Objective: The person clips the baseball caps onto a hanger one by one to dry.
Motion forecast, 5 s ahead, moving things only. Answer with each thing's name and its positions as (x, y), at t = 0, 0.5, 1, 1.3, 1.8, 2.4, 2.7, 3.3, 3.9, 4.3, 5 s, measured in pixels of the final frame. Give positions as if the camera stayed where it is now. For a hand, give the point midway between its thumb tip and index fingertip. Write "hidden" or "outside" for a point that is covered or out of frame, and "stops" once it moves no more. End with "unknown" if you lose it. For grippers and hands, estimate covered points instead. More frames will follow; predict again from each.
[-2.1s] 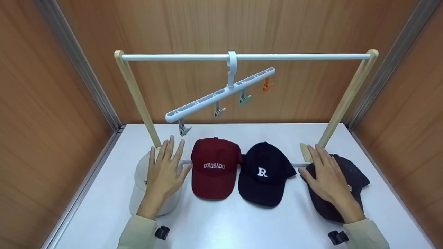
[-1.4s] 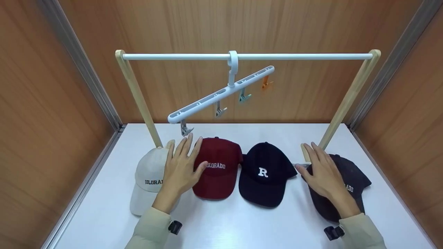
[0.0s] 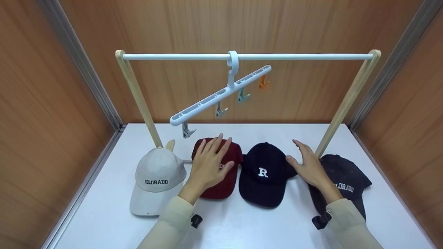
right hand: (287, 148) (282, 148) (278, 148) (275, 147) (270, 146) (270, 147) (272, 147) stops

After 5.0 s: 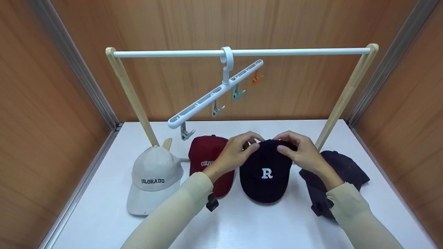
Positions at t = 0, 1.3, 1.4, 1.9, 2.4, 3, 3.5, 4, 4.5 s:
navy baseball cap with white R: (267, 171) (267, 156) (267, 155) (269, 150) (270, 145) (270, 140) (272, 139) (280, 135) (281, 128)
left hand: (259, 143) (260, 131) (260, 130) (262, 125) (263, 120) (262, 114) (262, 111) (267, 104) (269, 100)
right hand: (272, 144) (278, 133) (278, 132) (280, 128) (281, 122) (281, 117) (282, 113) (290, 108) (290, 100)

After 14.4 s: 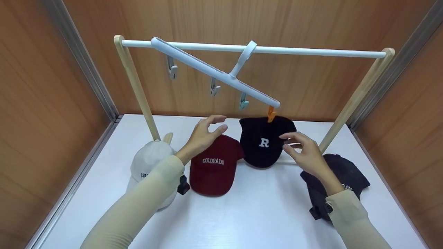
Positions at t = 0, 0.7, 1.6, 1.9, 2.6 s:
left hand: (223, 122) (212, 125) (205, 128) (205, 129) (205, 133)
right hand: (279, 143) (271, 148) (256, 150) (254, 152) (251, 153)

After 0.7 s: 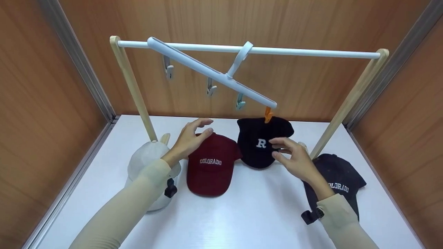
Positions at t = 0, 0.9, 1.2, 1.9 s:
left hand: (209, 125) (202, 129) (202, 130) (202, 133)
right hand: (268, 148) (253, 150) (251, 152) (248, 153)

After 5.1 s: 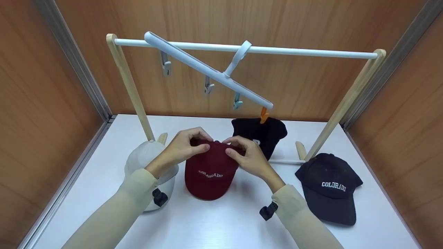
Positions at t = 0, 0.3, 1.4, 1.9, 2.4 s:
maroon Colorado baseball cap: (210, 170) (213, 169) (215, 160) (216, 154) (217, 150)
left hand: (208, 144) (209, 144) (211, 135) (212, 127) (214, 122)
right hand: (221, 147) (223, 146) (225, 136) (227, 130) (233, 119)

